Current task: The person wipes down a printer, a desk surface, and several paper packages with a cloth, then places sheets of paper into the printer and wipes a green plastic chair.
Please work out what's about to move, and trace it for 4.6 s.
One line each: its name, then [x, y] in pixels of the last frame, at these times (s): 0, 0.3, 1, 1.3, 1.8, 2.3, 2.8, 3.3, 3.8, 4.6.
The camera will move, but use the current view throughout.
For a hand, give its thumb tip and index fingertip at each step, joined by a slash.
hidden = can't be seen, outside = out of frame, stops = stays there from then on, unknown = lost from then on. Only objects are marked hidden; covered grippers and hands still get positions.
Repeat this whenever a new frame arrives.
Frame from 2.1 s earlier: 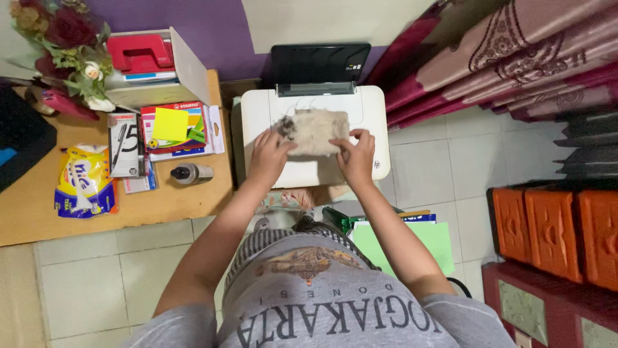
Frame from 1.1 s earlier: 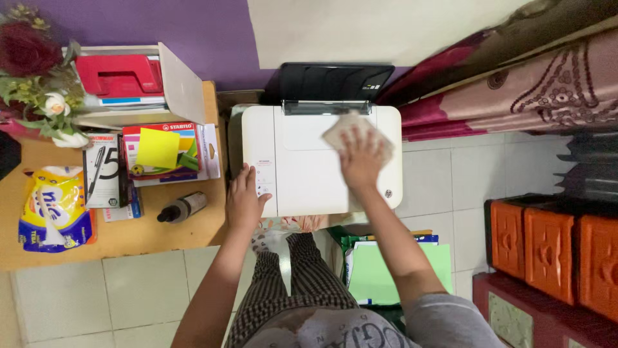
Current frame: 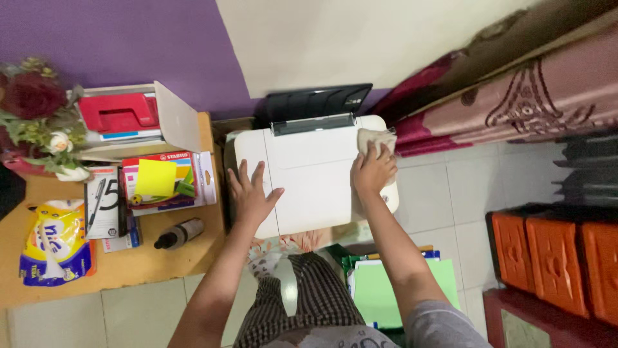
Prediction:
beige cleaning cloth: [377, 147] [291, 112] [362, 138] [256, 194] [377, 193] [360, 218] [360, 221] [331, 252] [291, 244] [335, 227]
pale green floral fabric cover: [304, 240] [304, 240] [304, 240] [304, 240] [304, 240] [304, 240] [304, 240] [292, 237] [302, 255] [314, 255]
left hand: [283, 191]/[261, 163] [282, 177]/[262, 151] [253, 189]/[224, 176] [243, 212]/[238, 201] [286, 237]/[283, 212] [285, 239]/[283, 213] [273, 287]/[286, 270] [252, 242]/[253, 238] [247, 266]/[247, 257] [269, 269]/[267, 266]
right hand: [358, 158]/[366, 142] [295, 129]/[277, 117] [349, 158]/[359, 141] [253, 215]/[247, 201] [364, 207]/[374, 193] [365, 219]/[368, 220] [370, 217]/[362, 209] [318, 258]/[324, 250] [293, 250]/[282, 247] [333, 231]/[330, 229]

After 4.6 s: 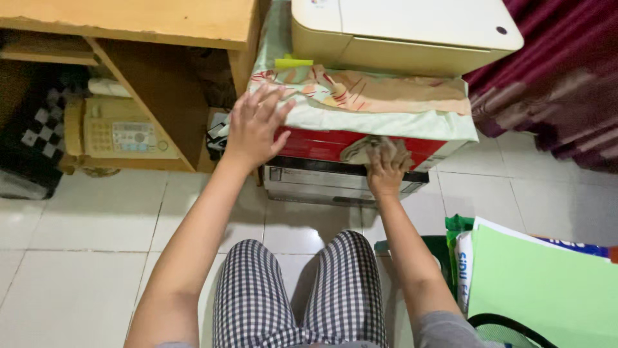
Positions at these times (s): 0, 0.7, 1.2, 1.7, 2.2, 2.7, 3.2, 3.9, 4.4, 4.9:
beige cleaning cloth: [375, 152] [364, 191] [420, 188] [401, 201] [330, 204] [374, 195] [357, 197] [393, 198] [351, 206] [394, 116]
pale green floral fabric cover: [362, 104] [366, 117] [366, 117] [366, 117] [366, 117] [366, 117] [366, 117] [366, 117] [366, 117] [365, 106]
left hand: [284, 132]/[288, 101] [277, 173]/[244, 162] [297, 187]/[270, 176] [269, 185]/[256, 180] [273, 175]/[261, 163] [265, 180]/[257, 166] [266, 184]/[257, 170] [270, 192]/[263, 186] [272, 200]/[263, 189] [331, 136]/[334, 113]
right hand: [370, 164]/[369, 149] [357, 200]/[369, 196] [420, 191]/[436, 192] [399, 197]/[399, 197] [330, 193]/[323, 189] [354, 182]/[372, 187] [347, 196]/[363, 198] [383, 194]/[402, 198] [352, 200]/[364, 202] [380, 152]/[385, 132]

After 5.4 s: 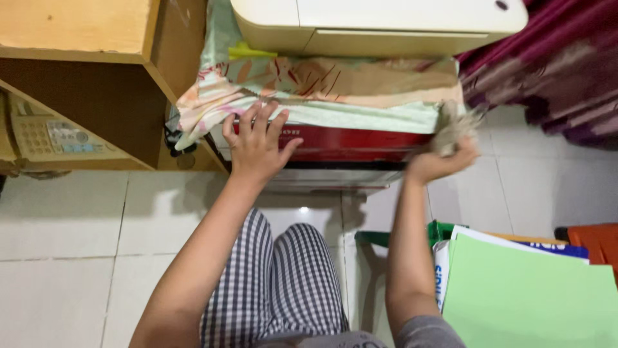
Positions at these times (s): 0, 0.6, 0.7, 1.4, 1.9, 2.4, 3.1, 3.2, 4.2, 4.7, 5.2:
beige cleaning cloth: [452, 129] [416, 130] [405, 170] [378, 169] [348, 160] [390, 152] [379, 161] [400, 150] [341, 20] [403, 22] [447, 23]
pale green floral fabric cover: [323, 97] [309, 118] [307, 133] [300, 157] [302, 158] [308, 176] [301, 171] [298, 161] [331, 212] stops
left hand: [296, 140]/[283, 116] [263, 106]/[264, 101] [247, 134]/[253, 128] [229, 103]/[232, 80] [221, 103]/[222, 68] [199, 133]/[196, 139] [192, 99]/[175, 99] [196, 77]/[183, 77] outside outside outside
right hand: [449, 142]/[458, 137] [413, 127]/[429, 126] [401, 164]/[416, 162] [370, 146]/[385, 128] [353, 126]/[373, 118] [406, 122]/[418, 113] [407, 135]/[412, 129] [433, 124]/[443, 123] outside outside outside

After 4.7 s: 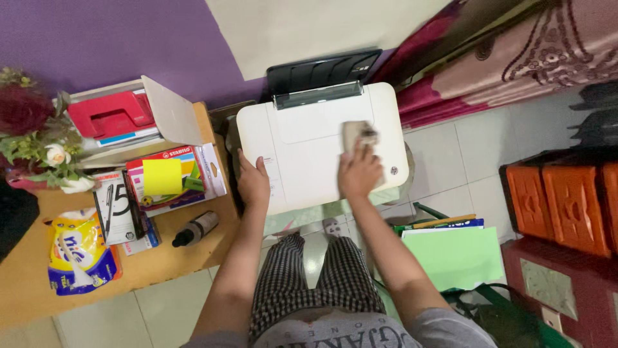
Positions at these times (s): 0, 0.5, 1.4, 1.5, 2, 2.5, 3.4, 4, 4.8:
beige cleaning cloth: [360, 145] [396, 144] [336, 180] stops
stack of green paper sheets: [452, 259] [452, 259] [452, 259] [452, 259] [440, 306] [431, 305] [464, 296] [397, 149] [277, 106]
white paper sheet: hidden hidden hidden hidden hidden hidden [538, 330] [542, 166] [362, 91]
left hand: [261, 159]/[238, 151] [313, 200]/[308, 177] [439, 255]/[450, 239] [451, 275]/[460, 264] [419, 294]/[423, 281] [415, 298]/[416, 284] [452, 289]/[455, 277] [384, 211]/[372, 187] [252, 157]/[232, 140]
right hand: [346, 155]/[361, 139] [384, 159]/[396, 141] [445, 251]/[449, 239] [456, 275]/[463, 266] [446, 325]/[457, 326] [422, 323]/[446, 330] [485, 321]/[481, 314] [466, 221]/[470, 202] [322, 144]/[330, 129]

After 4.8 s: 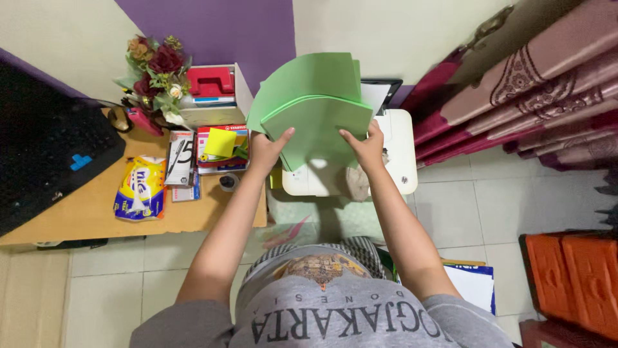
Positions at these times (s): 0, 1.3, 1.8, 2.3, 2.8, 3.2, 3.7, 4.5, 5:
stack of green paper sheets: [311, 111] [334, 116] [311, 132] [309, 119] [312, 82] [298, 112] [312, 110] [276, 126] [325, 107]
white paper sheet: [375, 97] [311, 112] [280, 156] [273, 146] [272, 135] [271, 126] [269, 112] [308, 134] [348, 113]
left hand: [292, 131]/[279, 119] [275, 142]/[264, 132] [271, 115]/[265, 115] [286, 115]/[284, 111] [288, 112]/[278, 96] [275, 124]/[272, 116] [271, 106]/[282, 110] [240, 107]/[240, 113] [279, 92]/[288, 96]
right hand: [342, 132]/[349, 123] [395, 88]/[394, 85] [336, 105]/[342, 102] [338, 107]/[339, 104] [330, 102]/[332, 97] [330, 105]/[339, 97] [356, 94]/[359, 96] [397, 124]/[402, 124] [459, 130]/[469, 119]

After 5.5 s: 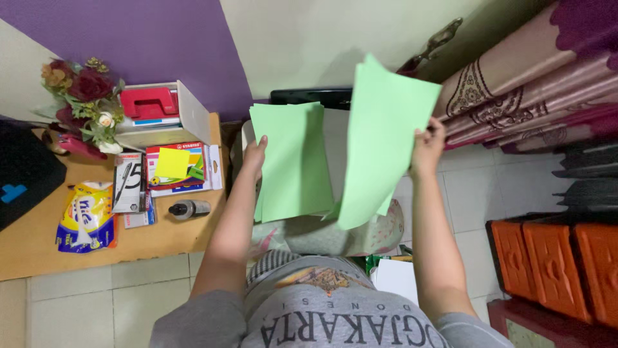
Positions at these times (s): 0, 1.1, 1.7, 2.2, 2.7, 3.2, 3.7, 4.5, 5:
stack of green paper sheets: [333, 150] [280, 117] [279, 130] [331, 82] [363, 80] [382, 74] [373, 68] [372, 72] [346, 67]
white paper sheet: [338, 155] [338, 155] [338, 155] [338, 155] [311, 143] [322, 143] [302, 153] stops
left hand: [265, 136]/[267, 138] [260, 141]/[246, 124] [254, 140]/[248, 135] [290, 145]/[267, 126] [295, 185]/[295, 158] [295, 141]/[279, 129] [302, 146]/[307, 132] [287, 129]/[274, 110] [286, 137]/[273, 117]
right hand: [418, 130]/[426, 120] [299, 129]/[300, 119] [298, 130]/[299, 124] [357, 98]/[356, 97] [385, 97]/[383, 95] [402, 96]/[401, 96] [394, 81]/[393, 81] [390, 81]/[389, 81] [371, 75]/[371, 76]

